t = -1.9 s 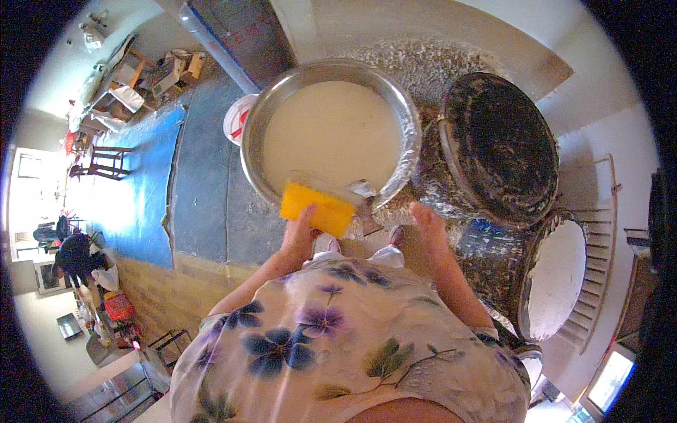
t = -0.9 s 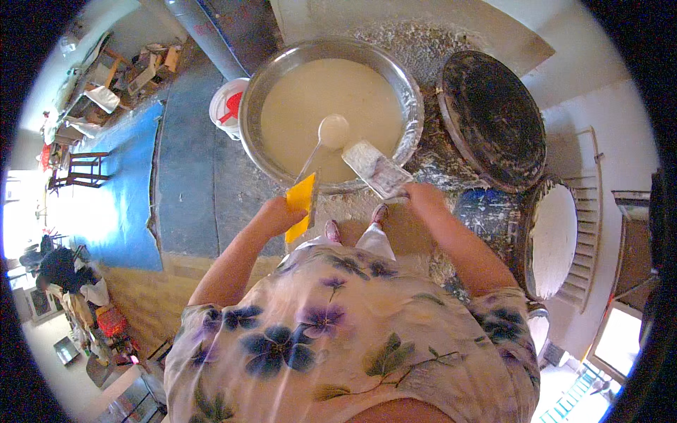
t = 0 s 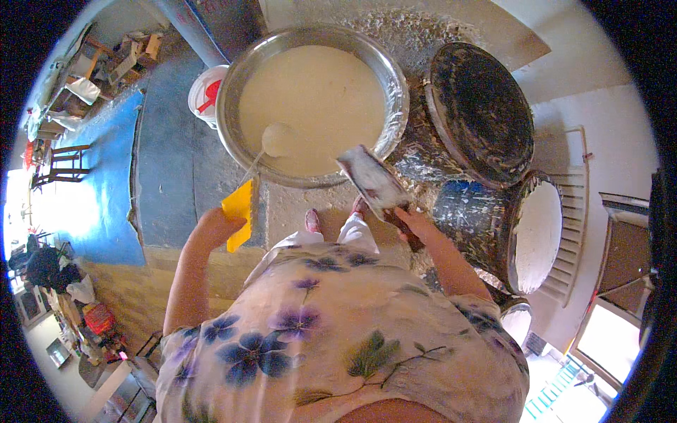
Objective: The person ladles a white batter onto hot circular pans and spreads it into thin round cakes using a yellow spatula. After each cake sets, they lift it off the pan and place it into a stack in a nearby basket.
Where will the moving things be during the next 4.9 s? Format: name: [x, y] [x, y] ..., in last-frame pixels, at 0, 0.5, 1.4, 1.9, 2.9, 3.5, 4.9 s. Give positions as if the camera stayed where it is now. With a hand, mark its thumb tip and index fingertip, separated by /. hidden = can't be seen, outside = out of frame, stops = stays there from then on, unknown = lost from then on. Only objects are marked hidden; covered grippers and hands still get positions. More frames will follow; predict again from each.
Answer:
yellow plastic scraper: [240, 213] [235, 209] [279, 199] [287, 211] [303, 157] [446, 160] [265, 194]
wooden-handled metal spreader: [377, 185] [403, 151] [383, 155] [373, 162] [428, 116] [517, 161] [499, 176]
long-handled metal ladle: [266, 151] [254, 152] [310, 145] [336, 154] [396, 82] [506, 120] [277, 150]
left hand: [243, 220]/[235, 219] [234, 222]/[221, 222] [267, 218]/[254, 217] [281, 212]/[286, 216] [290, 174]/[292, 167] [447, 166]/[436, 154] [251, 209]/[241, 206]
right hand: [400, 206]/[398, 221] [423, 173]/[439, 173] [398, 182]/[406, 190] [379, 185]/[382, 197] [406, 159]/[410, 162] [486, 177]/[484, 182] [474, 202]/[482, 194]

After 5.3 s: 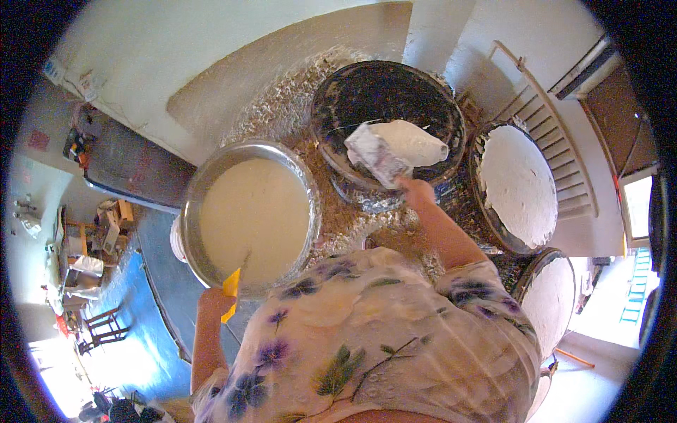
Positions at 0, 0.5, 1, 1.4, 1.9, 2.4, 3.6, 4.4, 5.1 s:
yellow plastic scraper: [231, 292] [218, 260] [215, 263] [215, 262] [213, 267] [211, 271] [211, 272] [211, 278] [211, 279]
wooden-handled metal spreader: [380, 158] [382, 161] [451, 153] [373, 138] [391, 127] [455, 130] [368, 107] [411, 88] [418, 83]
left hand: [232, 300]/[222, 298] [221, 263]/[215, 262] [220, 267]/[213, 267] [217, 266]/[211, 267] [217, 270]/[210, 272] [216, 274]/[209, 278] [215, 274]/[209, 280] [215, 279]/[209, 284] [214, 280]/[208, 288]
right hand: [408, 193]/[401, 182] [384, 191]/[386, 176] [440, 185]/[444, 173] [398, 162]/[396, 159] [397, 165]/[395, 155] [460, 161]/[457, 152] [385, 134]/[383, 127] [409, 116]/[409, 111] [425, 104]/[427, 107]

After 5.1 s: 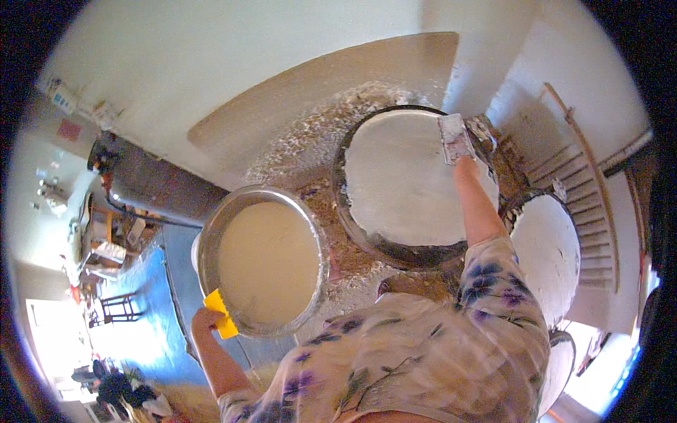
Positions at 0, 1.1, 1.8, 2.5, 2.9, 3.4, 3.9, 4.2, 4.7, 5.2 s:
yellow plastic scraper: [221, 313] [223, 317] [237, 331] [269, 346] [358, 341] [482, 298] [487, 269] [514, 318] [542, 323] [580, 307]
wooden-handled metal spreader: [456, 140] [434, 119] [290, 309] [298, 326] [298, 326] [298, 326] [298, 326] hidden hidden hidden
long-handled metal ladle: hidden hidden [254, 297] [258, 326] [261, 345] [261, 345] [261, 345] hidden hidden hidden
left hand: [224, 315]/[218, 320] [226, 321]/[220, 324] [239, 336]/[232, 336] [268, 353]/[266, 343] [342, 365]/[345, 350] [369, 347]/[369, 341] [384, 334]/[383, 331] [379, 322]/[379, 321] [422, 320]/[416, 318] [476, 258]/[464, 247]
right hand: [460, 162]/[462, 164] [441, 136]/[442, 137] [320, 313]/[315, 300] [328, 350]/[332, 345] [370, 357]/[376, 349] [483, 311]/[489, 304] [483, 284]/[487, 284] [511, 328]/[514, 328] [545, 331]/[548, 325] [573, 317]/[573, 316]

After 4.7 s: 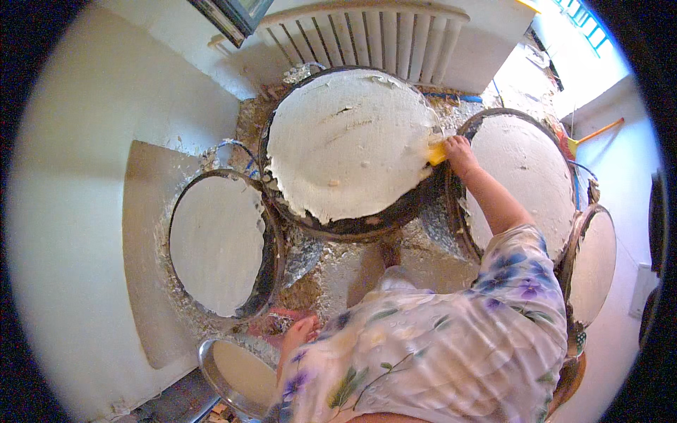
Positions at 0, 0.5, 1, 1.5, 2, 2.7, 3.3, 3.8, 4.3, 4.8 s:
yellow plastic scraper: [437, 151] [447, 85] [434, 223] [414, 257] [425, 267] [505, 349] [555, 422] outside [501, 414] [525, 370]
thin round cooked pancake: [352, 145] [352, 145] [351, 143] [376, 119] [408, 141] outside [524, 417] [547, 420] [534, 406] [534, 406]
left hand: [310, 321]/[315, 319] [286, 238]/[282, 238] [297, 185]/[290, 186] [317, 119]/[317, 111] [334, 34]/[329, 13] outside outside [547, 418]/[548, 416] [472, 374]/[472, 368] [428, 396]/[427, 388]
right hand: [450, 151]/[446, 143] [454, 102]/[455, 99] [442, 232]/[439, 222] [427, 270]/[425, 260] [433, 280]/[432, 277] [504, 361]/[502, 342] outside/[559, 412] outside [505, 414]/[504, 410] [526, 375]/[527, 366]

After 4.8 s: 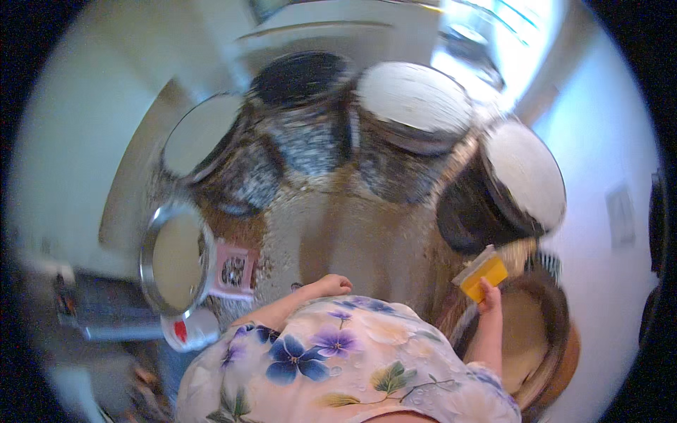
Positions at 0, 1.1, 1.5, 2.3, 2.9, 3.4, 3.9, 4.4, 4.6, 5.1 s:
yellow plastic scraper: [481, 275] [204, 300] [206, 304] [202, 328] [216, 303] [212, 295] [176, 299] [168, 216] [204, 144] [258, 104]
wooden-handled metal spreader: hidden [209, 252] [199, 250] [195, 230] [208, 231] [212, 243] [201, 238] [225, 136] [279, 88] [298, 82]
long-handled metal ladle: hidden [194, 287] [181, 282] [183, 294] [191, 269] [185, 261] [153, 254] [183, 150] [221, 92] [260, 56]
left hand: [349, 289]/[349, 284] [195, 301]/[204, 296] [204, 300]/[208, 303] [204, 328]/[207, 335] [215, 305]/[218, 312] [211, 301]/[215, 296] [178, 306]/[176, 299] [163, 218]/[167, 222] [203, 148]/[207, 148] [262, 110]/[258, 112]
right hand: [484, 279]/[483, 273] [222, 235]/[228, 245] [216, 240]/[216, 243] [215, 203]/[211, 203] [225, 230]/[228, 226] [227, 242]/[233, 241] [220, 244]/[225, 242] [241, 154]/[246, 153] [288, 112]/[293, 114] [303, 103]/[304, 106]

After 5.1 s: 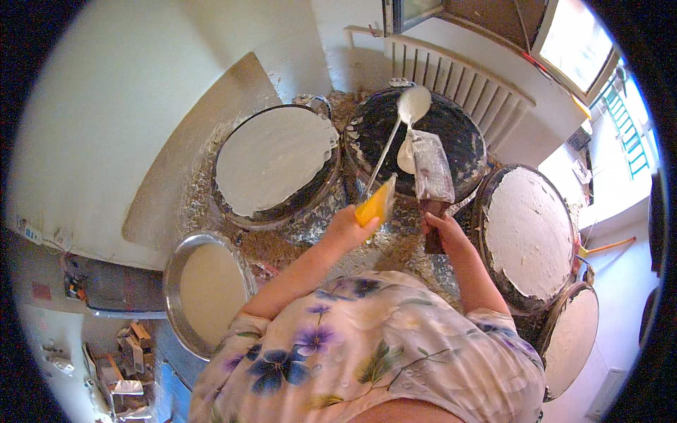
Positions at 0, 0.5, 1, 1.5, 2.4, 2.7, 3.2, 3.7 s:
yellow plastic scraper: [376, 204] [322, 215] [209, 317] [222, 356] [227, 357] [227, 360] [240, 290] [259, 239]
wooden-handled metal spreader: [432, 174] [440, 184] [413, 184] [399, 178] [412, 178] [464, 179] [425, 163] [382, 160]
long-handled metal ladle: [402, 119] [383, 97] [195, 261] [212, 333] hidden hidden hidden hidden
left hand: [379, 223]/[371, 214] [308, 219]/[317, 211] [201, 328]/[206, 322] [240, 349]/[247, 345] [241, 348]/[251, 345] [241, 332]/[251, 331] [226, 287]/[239, 284] [250, 245]/[266, 245]
right hand: [427, 212]/[426, 214] [455, 223]/[456, 208] [434, 225]/[428, 211] [413, 214]/[412, 202] [434, 206]/[426, 195] [454, 209]/[459, 198] [442, 192]/[438, 185] [405, 186]/[398, 175]

